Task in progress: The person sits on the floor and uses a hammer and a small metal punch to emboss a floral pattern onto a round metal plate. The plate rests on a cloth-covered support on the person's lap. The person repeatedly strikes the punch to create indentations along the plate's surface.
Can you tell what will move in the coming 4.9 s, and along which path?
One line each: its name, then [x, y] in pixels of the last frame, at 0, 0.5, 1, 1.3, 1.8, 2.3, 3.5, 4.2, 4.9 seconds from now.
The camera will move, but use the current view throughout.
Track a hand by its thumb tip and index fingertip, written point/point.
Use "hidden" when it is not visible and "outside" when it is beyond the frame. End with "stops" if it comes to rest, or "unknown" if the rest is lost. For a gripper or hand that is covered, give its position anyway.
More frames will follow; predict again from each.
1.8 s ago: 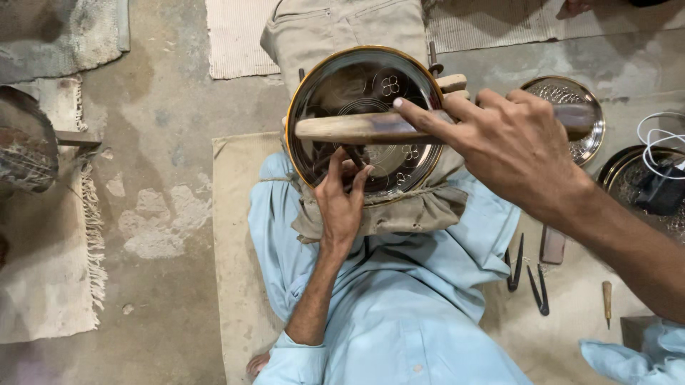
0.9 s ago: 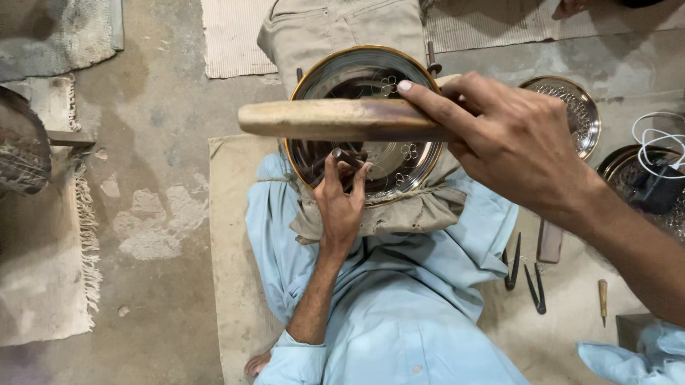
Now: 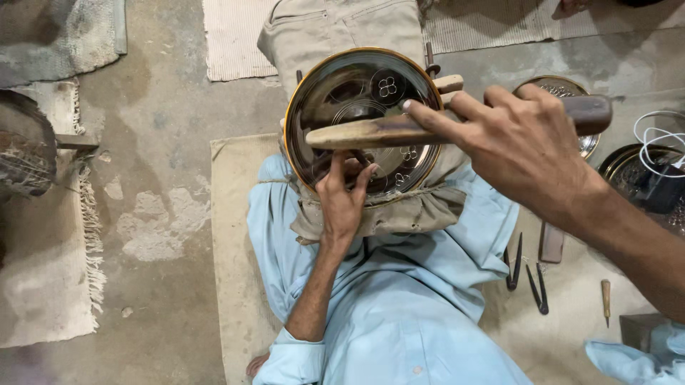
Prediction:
wooden mallet stick: [439, 126] [441, 120] [447, 126] [470, 125] [501, 151] [502, 164] [472, 153] [463, 142] [429, 111]
small metal punch: [350, 164] [359, 150] [374, 148] [385, 149] [398, 159] [398, 163] [387, 162] [381, 156] [348, 160]
left hand: [372, 169]/[349, 142] [370, 166]/[356, 139] [373, 166]/[369, 136] [377, 168]/[381, 133] [384, 176]/[397, 145] [385, 180]/[399, 146] [377, 181]/[387, 149] [369, 179]/[372, 144] [359, 180]/[343, 153]
right hand: [455, 125]/[411, 99] [487, 132]/[455, 93] [491, 138]/[462, 103] [490, 164]/[481, 117] [488, 187]/[497, 141] [487, 192]/[501, 158] [489, 181]/[486, 135] [489, 165]/[469, 122] [464, 134]/[429, 94]

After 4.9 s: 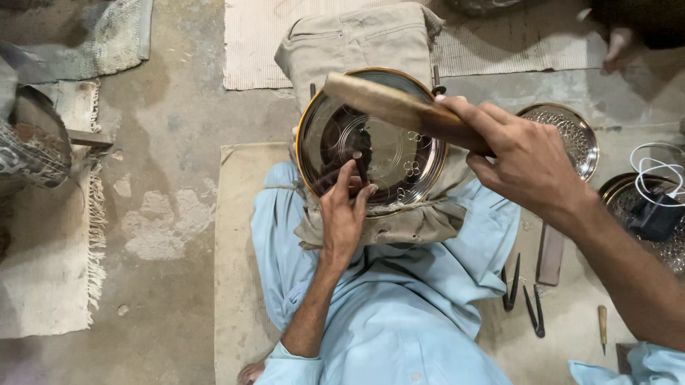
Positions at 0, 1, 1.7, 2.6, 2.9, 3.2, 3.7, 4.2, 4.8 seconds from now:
wooden mallet stick: [441, 124] [457, 140] [448, 143] [467, 132] [484, 174] [496, 200] [525, 215] [483, 242] [452, 119]
small metal punch: [360, 167] [356, 170] [358, 173] [381, 166] [399, 174] [408, 178] [417, 190] [426, 206] [391, 165]
left hand: [370, 187]/[356, 160] [370, 185]/[353, 159] [372, 186]/[353, 162] [379, 189]/[373, 159] [386, 194]/[395, 161] [396, 199]/[408, 167] [379, 205]/[416, 177] [393, 206]/[423, 193] [380, 186]/[389, 150]
right hand: [473, 148]/[442, 108] [493, 142]/[453, 122] [473, 138]/[431, 124] [492, 173]/[474, 126] [500, 204]/[499, 151] [500, 231]/[513, 183] [496, 240]/[514, 201] [480, 254]/[498, 235] [444, 155]/[460, 120]

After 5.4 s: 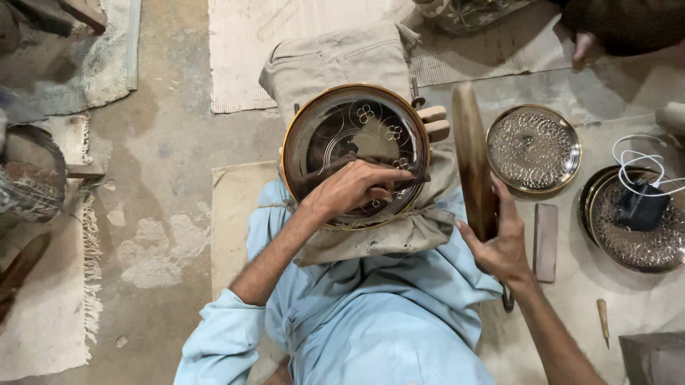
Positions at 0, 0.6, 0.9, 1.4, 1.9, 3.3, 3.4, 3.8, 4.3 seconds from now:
wooden mallet stick: [476, 182] [487, 254] [459, 249] [480, 250] [492, 204] [420, 136] [430, 149] [445, 158] [483, 179]
small metal punch: [412, 180] [419, 205] [420, 210] [417, 207] [392, 180] [351, 175] [350, 179] [357, 176] [393, 178]
left hand: [388, 199]/[412, 173] [392, 204]/[421, 192] [388, 198]/[420, 198] [390, 203]/[418, 196] [382, 196]/[398, 170] [360, 190]/[344, 166] [360, 192]/[342, 169] [367, 193]/[351, 166] [382, 197]/[394, 170]
right hand: [457, 220]/[490, 180] [447, 262]/[468, 252] [442, 267]/[459, 256] [451, 264]/[467, 256] [462, 232]/[480, 215] [453, 155]/[418, 116] [453, 146]/[409, 127] [465, 161]/[437, 122] [478, 215]/[482, 188]

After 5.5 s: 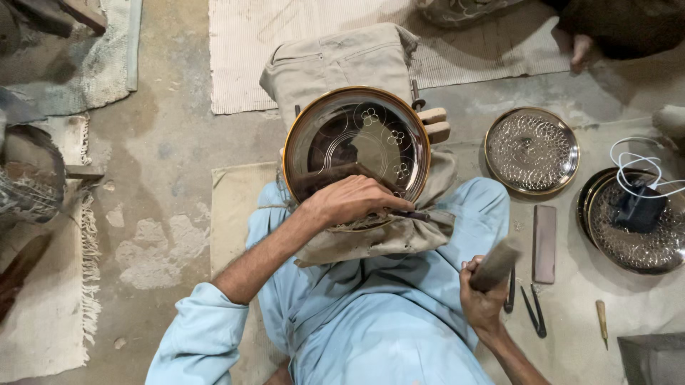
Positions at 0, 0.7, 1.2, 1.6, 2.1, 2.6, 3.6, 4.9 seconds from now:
wooden mallet stick: [492, 269] [473, 243] [469, 243] [467, 226] [475, 200] [456, 163] [460, 157] [484, 227]
small metal punch: [413, 215] [422, 203] [422, 206] [414, 190] [395, 177] [358, 174] [371, 169] [412, 195]
left hand: [385, 205]/[415, 203] [396, 207]/[423, 192] [389, 198]/[425, 193] [387, 196]/[414, 178] [382, 194]/[397, 166] [368, 187]/[353, 163] [375, 188]/[364, 159] [387, 208]/[411, 185]
right hand: [462, 266]/[480, 252] [459, 261]/[473, 249] [462, 264]/[473, 248] [472, 247]/[485, 229] [489, 226]/[491, 193] [475, 183]/[458, 142] [479, 167]/[454, 124] [480, 238]/[490, 216]

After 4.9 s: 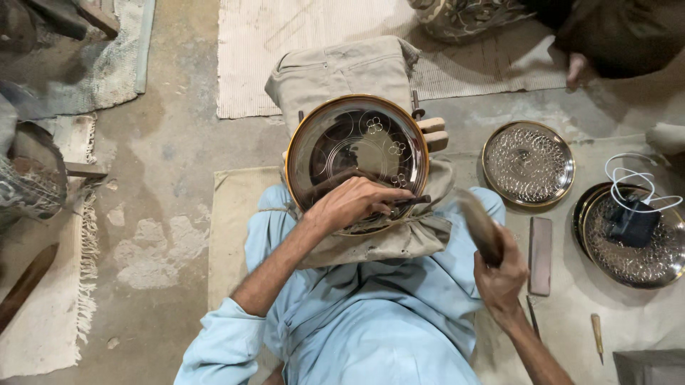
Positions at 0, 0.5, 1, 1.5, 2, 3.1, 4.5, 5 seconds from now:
wooden mallet stick: [484, 235] [482, 234] [435, 128] [449, 143] [467, 194] [468, 197] [456, 169] [425, 147]
small metal punch: [414, 201] [387, 176] [326, 179] [354, 179] [381, 191] [384, 189] [341, 190] [341, 193]
left hand: [390, 213]/[413, 191] [378, 192]/[390, 164] [332, 199]/[321, 170] [360, 205]/[348, 172] [371, 210]/[382, 178] [368, 208]/[381, 176] [358, 203]/[336, 181] [360, 204]/[336, 183]
right hand: [480, 247]/[490, 225] [471, 244]/[487, 227] [429, 165]/[438, 136] [436, 175]/[453, 145] [476, 222]/[473, 179] [472, 230]/[473, 181] [473, 176]/[443, 154] [445, 151]/[407, 131]

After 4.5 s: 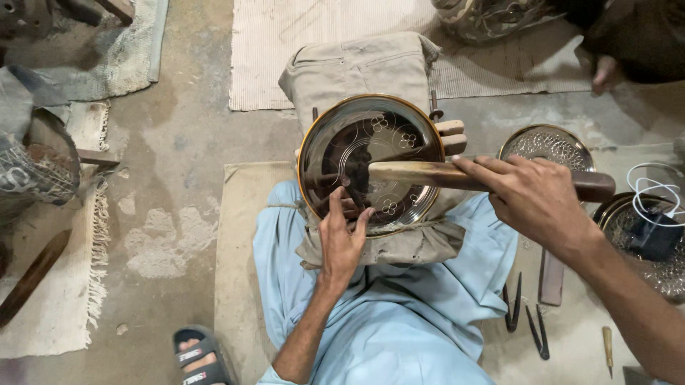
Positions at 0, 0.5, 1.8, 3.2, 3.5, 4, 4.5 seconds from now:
wooden mallet stick: [473, 178] [443, 156] [452, 161] [491, 222] [476, 197] [444, 153] [434, 158]
small metal punch: [352, 195] [352, 197] [370, 190] [377, 190] [355, 193] stops
left hand: [369, 209]/[348, 185] [371, 209]/[347, 188] [378, 212]/[365, 182] [376, 213]/[372, 179] [368, 212]/[352, 183] stops
right hand: [490, 185]/[460, 162] [464, 161]/[424, 139] [478, 190]/[458, 146] [505, 252]/[497, 205] [488, 223]/[478, 180] [464, 186]/[446, 137] [459, 185]/[435, 140]

